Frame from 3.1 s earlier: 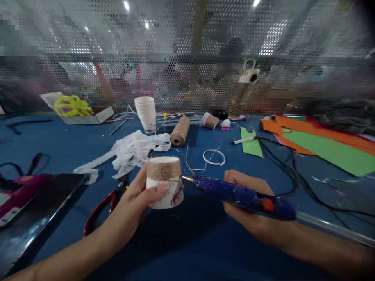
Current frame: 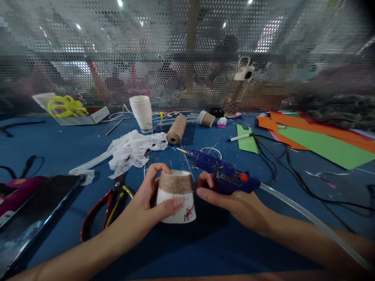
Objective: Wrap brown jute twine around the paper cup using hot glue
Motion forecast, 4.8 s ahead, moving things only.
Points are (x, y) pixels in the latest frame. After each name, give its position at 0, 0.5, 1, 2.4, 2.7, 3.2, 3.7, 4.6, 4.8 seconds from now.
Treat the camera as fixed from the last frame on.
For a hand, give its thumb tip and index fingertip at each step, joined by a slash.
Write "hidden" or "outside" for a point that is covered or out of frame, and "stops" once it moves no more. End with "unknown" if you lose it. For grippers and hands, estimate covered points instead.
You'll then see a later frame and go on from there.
twine-wrapped paper cup with pink blossom print: (176, 197) (177, 197) (177, 197) (177, 194) (176, 192) (175, 189) (174, 192) (176, 201) (176, 202)
blue hot glue gun: (223, 172) (221, 172) (221, 172) (220, 170) (220, 171) (224, 169) (237, 166) (230, 173) (231, 172)
spool of brown jute twine: (176, 130) (176, 130) (176, 130) (176, 130) (176, 130) (176, 130) (176, 131) (170, 132) (169, 133)
left hand: (184, 194)/(169, 175) (186, 198)/(169, 176) (184, 197)/(169, 176) (189, 194)/(178, 165) (185, 194)/(175, 162) (181, 187)/(173, 161) (177, 189)/(174, 162) (175, 195)/(191, 175) (173, 199)/(189, 175)
right hand: (197, 190)/(210, 191) (197, 191)/(210, 191) (196, 190)/(209, 192) (195, 186)/(204, 187) (195, 189)/(207, 190) (197, 185)/(203, 184) (202, 182)/(218, 185) (200, 200)/(217, 195) (201, 198)/(215, 192)

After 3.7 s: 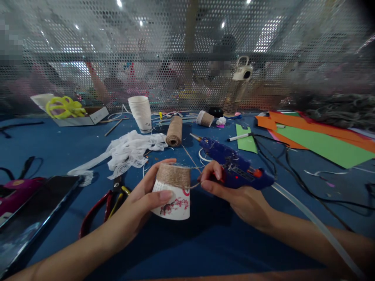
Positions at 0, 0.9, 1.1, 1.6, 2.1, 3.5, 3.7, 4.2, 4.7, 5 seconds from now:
twine-wrapped paper cup with pink blossom print: (172, 192) (175, 201) (175, 202) (176, 215) (172, 192) (175, 200) (175, 200) (176, 202) stops
blue hot glue gun: (236, 165) (229, 173) (229, 172) (231, 172) (230, 173) (216, 183) (220, 181) (217, 181) (227, 180) (226, 180)
spool of brown jute twine: (175, 131) (168, 133) (167, 133) (162, 136) stops
left hand: (175, 189)/(173, 162) (174, 196)/(190, 176) (171, 199)/(188, 175) (171, 220)/(191, 180) (178, 187)/(171, 164) (185, 197)/(177, 179) (185, 198)/(177, 178) (186, 203)/(177, 181) (187, 203)/(177, 179) (186, 206)/(177, 181)
right hand: (200, 182)/(217, 185) (199, 200)/(216, 195) (199, 198)/(214, 192) (203, 191)/(214, 195) (198, 195)/(212, 193) (189, 202)/(202, 193) (189, 201)/(204, 194) (189, 202)/(206, 194) (196, 192)/(212, 203) (197, 193)/(211, 206)

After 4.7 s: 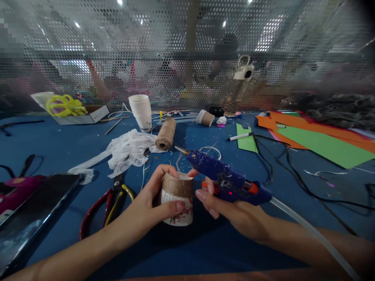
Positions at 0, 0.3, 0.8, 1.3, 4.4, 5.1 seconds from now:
twine-wrapped paper cup with pink blossom print: (178, 200) (178, 202) (176, 202) (176, 201) (176, 196) (161, 185)
blue hot glue gun: (227, 179) (227, 179) (222, 183) (220, 183) (225, 191) (228, 190)
left hand: (187, 201)/(177, 178) (186, 205)/(177, 180) (188, 204)/(182, 183) (188, 200)/(182, 182) (141, 177)/(150, 190) (164, 164)/(170, 166)
right hand: (196, 190)/(212, 201) (197, 192)/(211, 204) (194, 199)/(207, 208) (188, 208)/(205, 200) (194, 233)/(188, 179) (193, 211)/(197, 170)

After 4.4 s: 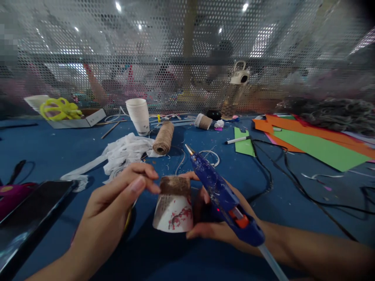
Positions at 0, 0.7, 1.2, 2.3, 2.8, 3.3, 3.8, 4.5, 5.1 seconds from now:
twine-wrapped paper cup with pink blossom print: (174, 205) (159, 193) (178, 246) (160, 190) (159, 188) (158, 189) stops
blue hot glue gun: (225, 199) (227, 198) (240, 188) (236, 190) (228, 193) (229, 195) stops
left hand: (138, 185)/(147, 199) (162, 170)/(168, 172) (194, 219)/(198, 222) (156, 169)/(161, 156) (155, 168)/(156, 155) (155, 168)/(155, 154) (156, 168)/(155, 153) (153, 166)/(153, 156) (153, 166)/(158, 159)
right hand: (193, 245)/(187, 186) (192, 220)/(196, 177) (199, 197)/(209, 193) (203, 197)/(211, 199) (205, 198)/(216, 209) (207, 199)/(217, 208) (209, 202)/(223, 209) (209, 200)/(220, 208) (210, 199)/(219, 208)

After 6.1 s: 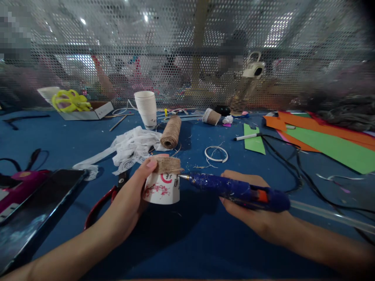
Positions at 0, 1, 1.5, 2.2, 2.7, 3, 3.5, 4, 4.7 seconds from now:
twine-wrapped paper cup with pink blossom print: (163, 181) (180, 196) (178, 192) (179, 194) (181, 197) (182, 198) (184, 198) stops
blue hot glue gun: (240, 193) (232, 170) (236, 171) (237, 170) (238, 169) (236, 169) (235, 169) (234, 171) (234, 172)
left hand: (163, 159)/(168, 156) (180, 170)/(182, 170) (179, 169)/(178, 165) (182, 172)/(178, 169) (182, 175)/(182, 178) (181, 178)/(180, 177) (182, 179)/(182, 177) (186, 181)/(183, 180) (187, 188)/(185, 182)
right hand: (219, 195)/(233, 204) (205, 180)/(204, 180) (205, 187)/(218, 191) (207, 185)/(221, 193) (208, 184)/(223, 191) (207, 184)/(220, 191) (206, 185)/(217, 189) (205, 187)/(217, 190) (205, 188)/(218, 192)

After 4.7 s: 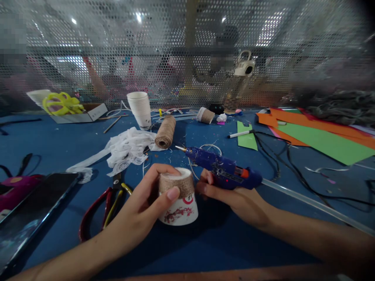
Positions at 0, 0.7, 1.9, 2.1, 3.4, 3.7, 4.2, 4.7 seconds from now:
twine-wrapped paper cup with pink blossom print: (178, 197) (176, 199) (174, 196) (174, 198) (167, 191) (160, 178) (158, 180) (159, 182)
blue hot glue gun: (224, 169) (220, 169) (219, 172) (218, 175) (235, 171) (235, 188) (230, 189) (231, 195)
left hand: (178, 186)/(177, 180) (178, 178)/(178, 174) (175, 178)/(173, 171) (177, 178)/(175, 168) (170, 167)/(181, 175) (159, 158)/(171, 163) (156, 159)/(158, 150) (160, 164)/(158, 150)
right hand: (197, 185)/(210, 188) (196, 184)/(208, 188) (193, 190)/(205, 189) (193, 193)/(205, 191) (201, 177)/(214, 174) (201, 195)/(219, 198) (203, 191)/(218, 203) (207, 198)/(218, 206)

